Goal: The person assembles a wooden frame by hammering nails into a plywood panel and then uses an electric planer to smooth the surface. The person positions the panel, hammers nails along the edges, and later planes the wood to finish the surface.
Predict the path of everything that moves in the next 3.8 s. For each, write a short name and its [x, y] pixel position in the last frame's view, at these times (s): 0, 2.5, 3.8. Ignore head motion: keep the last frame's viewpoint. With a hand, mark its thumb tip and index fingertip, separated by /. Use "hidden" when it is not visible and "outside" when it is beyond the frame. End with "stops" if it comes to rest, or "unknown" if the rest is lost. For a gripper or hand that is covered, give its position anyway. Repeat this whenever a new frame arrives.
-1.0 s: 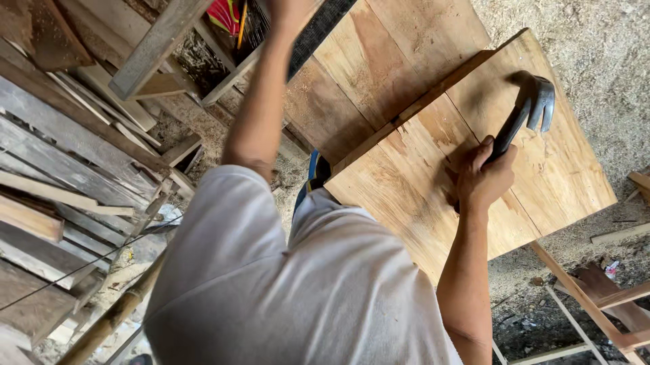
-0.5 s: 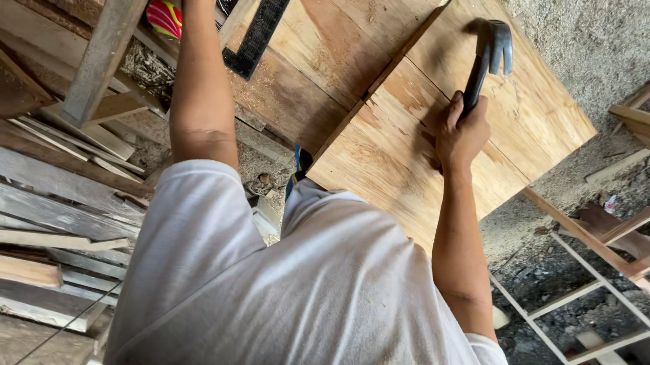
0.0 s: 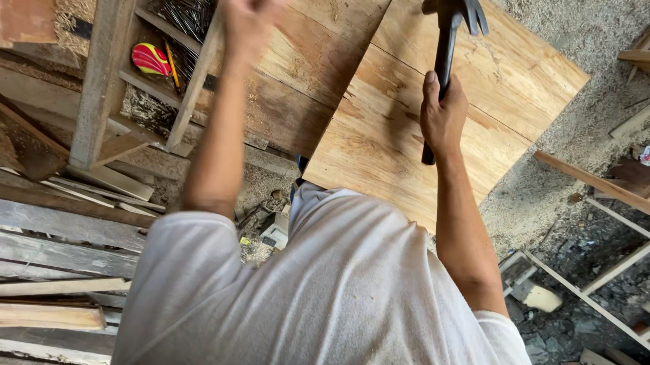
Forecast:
claw hammer with black handle: [447, 43] [442, 77] [425, 111]
left hand: [311, 4]/outside [385, 16]/[372, 32] [164, 13]/[161, 7]
right hand: [429, 72]/[431, 91] [432, 92]/[433, 103] [413, 139]/[418, 144]

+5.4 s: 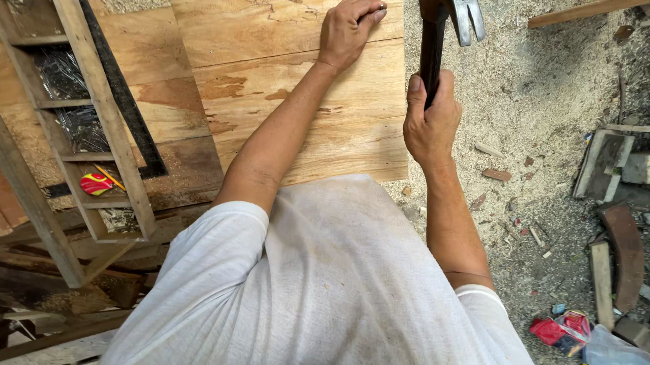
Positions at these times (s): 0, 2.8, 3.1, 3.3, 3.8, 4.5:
claw hammer with black handle: [434, 43] [406, 50] [403, 53] [401, 49] [401, 54] [402, 55]
right hand: [414, 79]/[421, 86] [392, 75]/[403, 78] [390, 77]/[399, 79] [390, 80]/[402, 82] [390, 80]/[399, 86] [394, 82]/[403, 91]

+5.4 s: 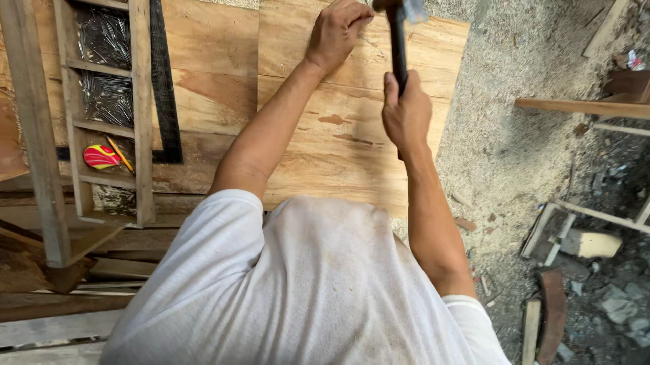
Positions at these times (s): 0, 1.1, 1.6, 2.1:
claw hammer with black handle: [398, 46] outside [474, 35] [392, 45]
right hand: [392, 73]/[399, 81] [423, 50]/[419, 56] [419, 75]/[421, 75] [385, 82]/[391, 82]

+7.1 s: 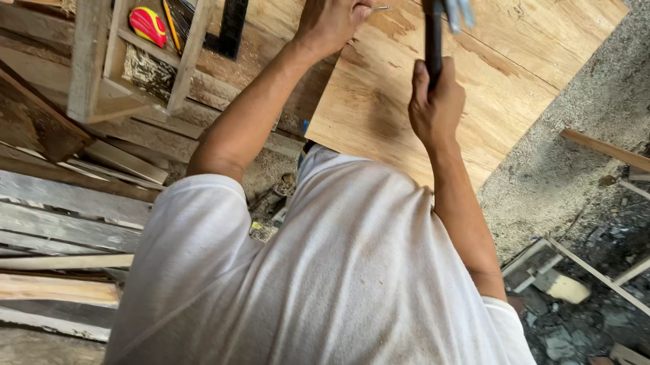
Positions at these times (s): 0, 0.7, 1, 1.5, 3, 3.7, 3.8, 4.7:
claw hammer with black handle: [434, 35] [430, 104] [386, 97] [392, 132] [398, 207] [427, 218] [428, 223] [416, 225]
small steel nail: hidden [351, 67] [349, 65] [338, 93] [319, 127] [352, 154] [370, 164] hidden
right hand: [420, 65]/[429, 77] [408, 133]/[413, 135] [379, 117]/[392, 124] [374, 154]/[381, 165] [361, 222]/[365, 212] [395, 226]/[392, 230] [398, 233]/[391, 235] [391, 229]/[386, 231]

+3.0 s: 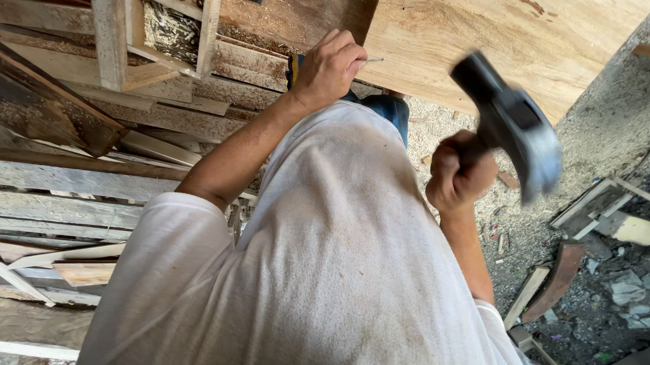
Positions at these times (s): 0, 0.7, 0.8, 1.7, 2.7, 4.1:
claw hammer with black handle: [493, 132] [514, 149] [514, 155] [491, 164] [521, 154] outside
small steel nail: [373, 60] [415, 86] [437, 95] hidden hidden hidden
left hand: [364, 63]/[359, 62] [406, 82]/[402, 83] [426, 89]/[423, 89] [441, 82]/[439, 82] [515, 107]/[515, 103] [536, 72]/[534, 69]
right hand: [446, 156]/[445, 147] [475, 163]/[468, 170] [477, 171]/[466, 176] [462, 172]/[453, 176] [503, 161]/[497, 165] outside

